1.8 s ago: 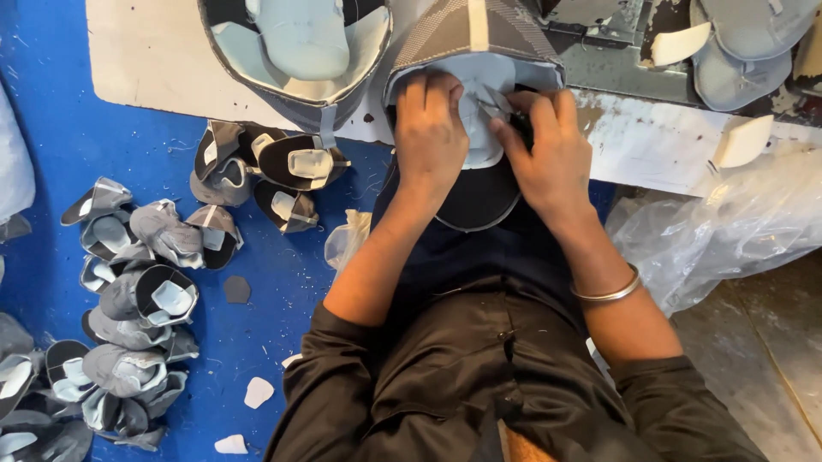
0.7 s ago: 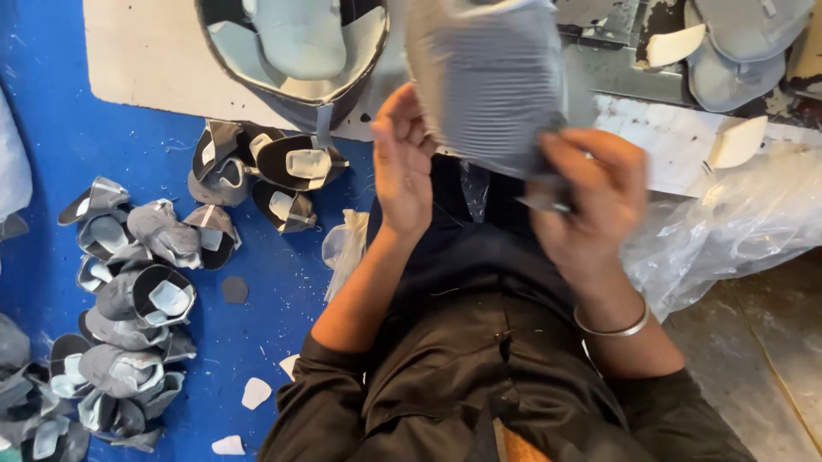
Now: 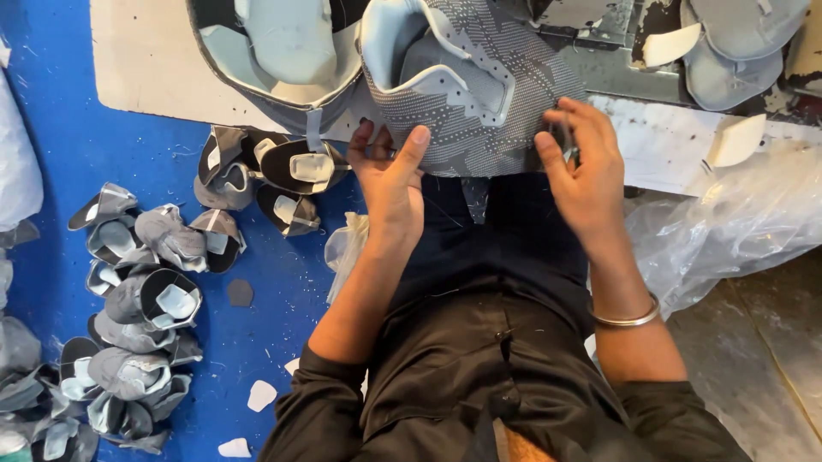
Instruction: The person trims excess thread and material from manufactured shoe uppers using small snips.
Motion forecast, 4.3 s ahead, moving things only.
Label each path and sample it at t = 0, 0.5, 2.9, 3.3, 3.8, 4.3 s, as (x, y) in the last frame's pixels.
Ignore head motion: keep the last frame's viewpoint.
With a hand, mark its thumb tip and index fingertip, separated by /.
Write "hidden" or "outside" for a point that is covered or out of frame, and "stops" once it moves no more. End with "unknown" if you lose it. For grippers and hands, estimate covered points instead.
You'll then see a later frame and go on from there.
grey knit shoe upper: (465, 87) (459, 106) (471, 186) (468, 197) (478, 197) (502, 198)
small thread snips: (568, 144) (560, 206) hidden (559, 191) (575, 180) (575, 172)
left hand: (419, 138)/(368, 117) (417, 151)/(425, 122) (417, 192)/(427, 156) (418, 210)/(439, 171) (429, 192)/(402, 171) (489, 202)/(499, 201)
right hand: (540, 139)/(551, 118) (532, 185)/(530, 172) unknown

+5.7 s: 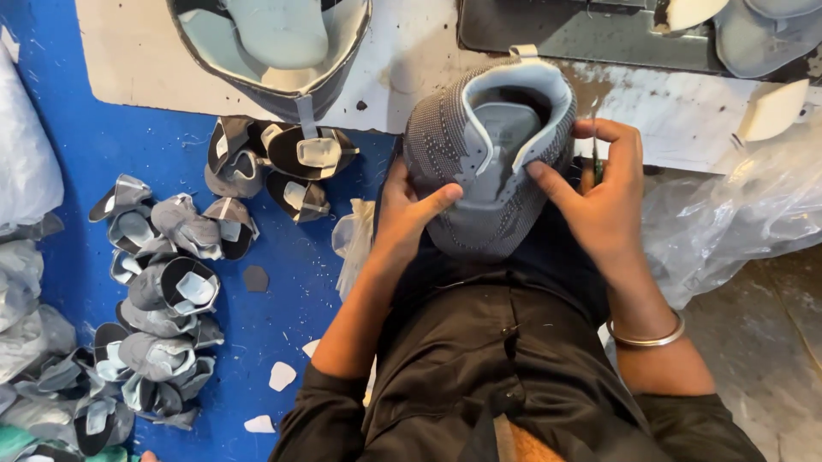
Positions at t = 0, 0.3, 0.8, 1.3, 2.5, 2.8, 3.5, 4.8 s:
grey knit shoe upper: (488, 160) (477, 169) (488, 189) hidden (163, 266) stops
grey knit shoe upper: (272, 45) (272, 45) (272, 45) (272, 45) (418, 233) (415, 227) (419, 224) (482, 77)
grey knit shoe upper: hidden hidden hidden hidden (401, 24) (395, 23) outside outside
small thread snips: (596, 154) (587, 159) (623, 153) (611, 134) (482, 192) hidden hidden (534, 200)
left hand: (454, 189)/(433, 145) (441, 194)/(452, 159) (418, 211)/(426, 170) (188, 280)/(101, 200) (410, 313)/(453, 279) (390, 289)/(440, 262) (404, 284)/(448, 250) (465, 146)/(431, 99)
right hand: (533, 169)/(582, 135) (532, 172)/(568, 137) (604, 156)/(595, 152) (585, 131)/(575, 136) (489, 186)/(470, 187) (462, 144)/(454, 150) (430, 105)/(434, 113) (516, 199)/(512, 200)

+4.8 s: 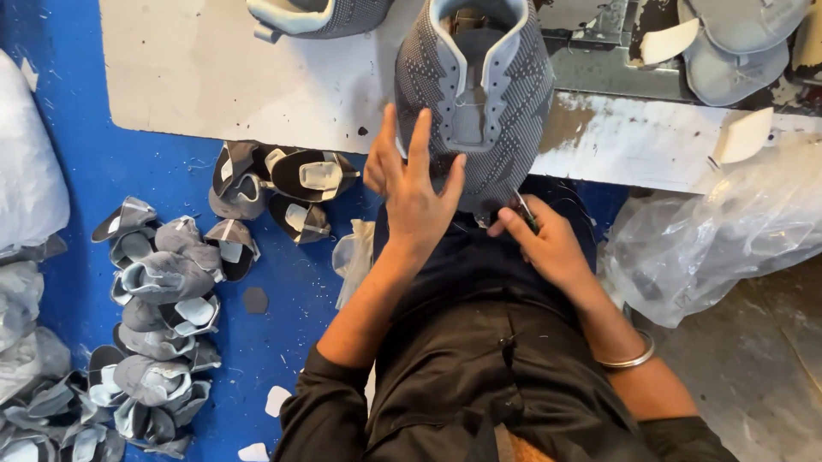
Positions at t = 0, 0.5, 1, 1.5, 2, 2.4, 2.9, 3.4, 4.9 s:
small thread snips: (525, 213) (518, 184) (510, 150) (505, 152) (489, 144) (506, 143) (500, 136) (456, 96) (584, 134)
left hand: (459, 160)/(427, 115) (483, 136)/(477, 130) (458, 137)/(453, 137) (453, 145)/(444, 138) (443, 144)/(437, 142) (458, 102)/(447, 76) (440, 93)/(434, 92) (441, 101)/(436, 101) (488, 222)/(506, 189)
right hand: (508, 212)/(504, 213) (546, 176)/(542, 159) (497, 158)/(516, 147) (495, 164)/(520, 143) (482, 153)/(496, 139) (505, 147)/(508, 133) (496, 145)/(507, 128) (460, 111)/(472, 88) (605, 95)/(557, 102)

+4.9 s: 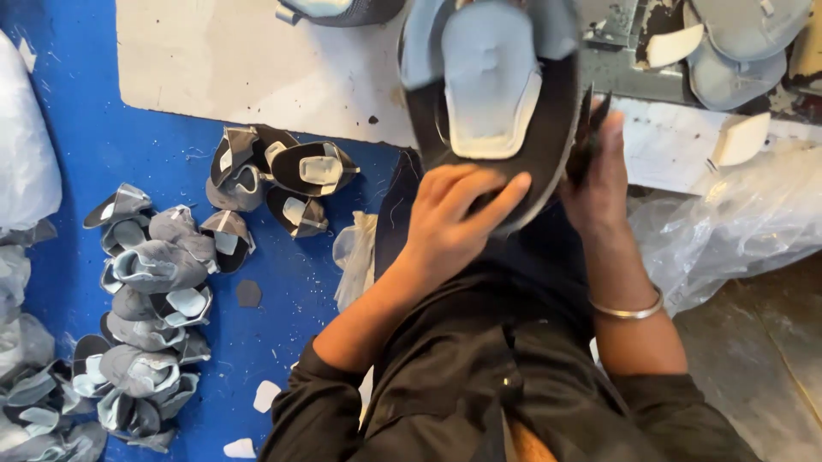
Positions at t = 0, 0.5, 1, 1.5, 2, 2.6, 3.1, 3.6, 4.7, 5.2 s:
grey knit shoe upper: (491, 103) (487, 88) (483, 96) (489, 101) (486, 85) (480, 87) (475, 85) (471, 86) (488, 97) (480, 96)
small thread snips: (587, 131) (580, 101) (517, 143) (513, 150) (489, 134) (506, 148) (496, 91) (494, 87) (541, 111) (525, 100)
left hand: (493, 213)/(514, 179) (490, 147)/(480, 118) (481, 134)/(476, 127) (461, 143)/(454, 130) (456, 125)/(452, 126) (467, 87)/(477, 76) (454, 88)/(463, 72) (461, 81)/(453, 67) (436, 182)/(380, 161) (357, 190)/(352, 179)
right hand: (608, 93)/(562, 100) (564, 102)/(564, 100) (504, 150)/(522, 132) (507, 160)/(524, 146) (484, 142)/(502, 133) (492, 160)/(508, 137) (487, 101)/(506, 81) (488, 100)/(507, 80) (514, 104)/(532, 92) (509, 91)/(520, 97)

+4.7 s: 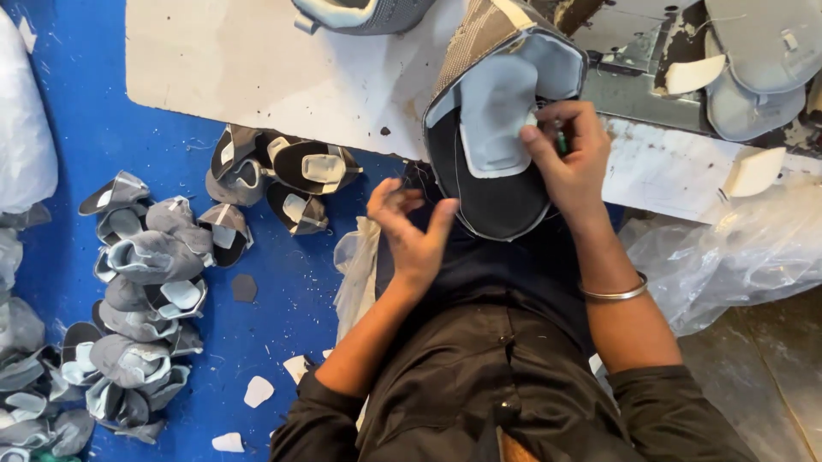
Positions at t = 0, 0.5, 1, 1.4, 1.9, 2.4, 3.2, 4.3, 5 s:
grey knit shoe upper: (501, 118) (492, 117) (483, 119) (480, 112) (483, 131) (476, 123) (479, 126) (500, 144) (481, 155)
small thread snips: (555, 136) (539, 124) (626, 100) (593, 102) (606, 131) (515, 129) (510, 136) (577, 194) (585, 159)
left hand: (445, 201)/(389, 178) (362, 204)/(358, 193) (432, 197)/(387, 173) (523, 156)/(466, 93) (492, 136)/(485, 119) (447, 111)/(463, 106) (459, 117)/(471, 112) (451, 188)/(464, 160) (440, 174)/(457, 155)
right hand: (528, 128)/(547, 116) (524, 114)/(534, 120) (608, 93)/(604, 93) (546, 112)/(565, 102) (589, 144)/(581, 115) (511, 145)/(514, 126) (504, 146)/(509, 134) (538, 186)/(530, 180) (542, 166)/(559, 141)

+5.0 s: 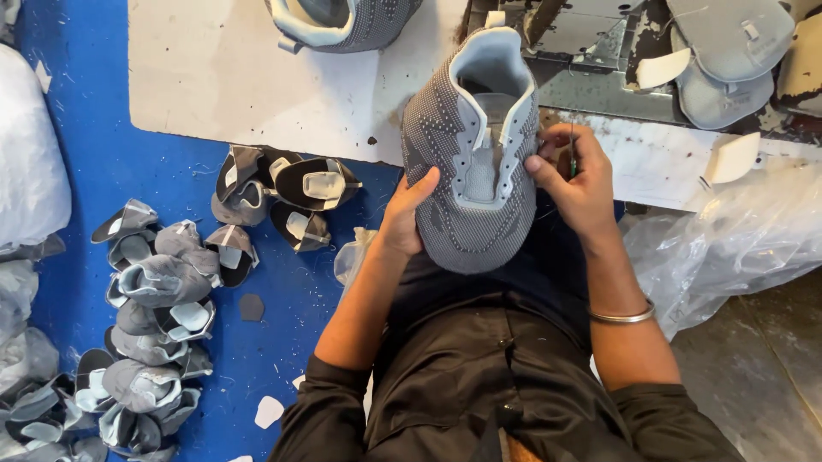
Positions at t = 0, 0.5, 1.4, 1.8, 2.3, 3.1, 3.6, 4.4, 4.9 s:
grey knit shoe upper: (471, 154) (476, 183) (474, 108) (484, 107) (476, 103) stops
small thread snips: (572, 154) (545, 158) (564, 111) (581, 146) (535, 174) (531, 165) (527, 151) (481, 178) (561, 136)
left hand: (431, 173)/(449, 155) (435, 199)/(461, 185) (471, 191)/(472, 169) (490, 181)/(476, 149) (492, 174)/(463, 131) (492, 176)/(461, 132) (490, 179)/(461, 135) (452, 167)/(454, 166) (422, 171)/(387, 155)
right hand: (529, 162)/(546, 137) (520, 176)/(531, 135) (526, 114)/(528, 101) (591, 147)/(567, 122) (517, 180)/(539, 161) (522, 170)/(539, 148) (525, 161)/(538, 147) (478, 186)/(489, 170) (526, 137)/(552, 108)

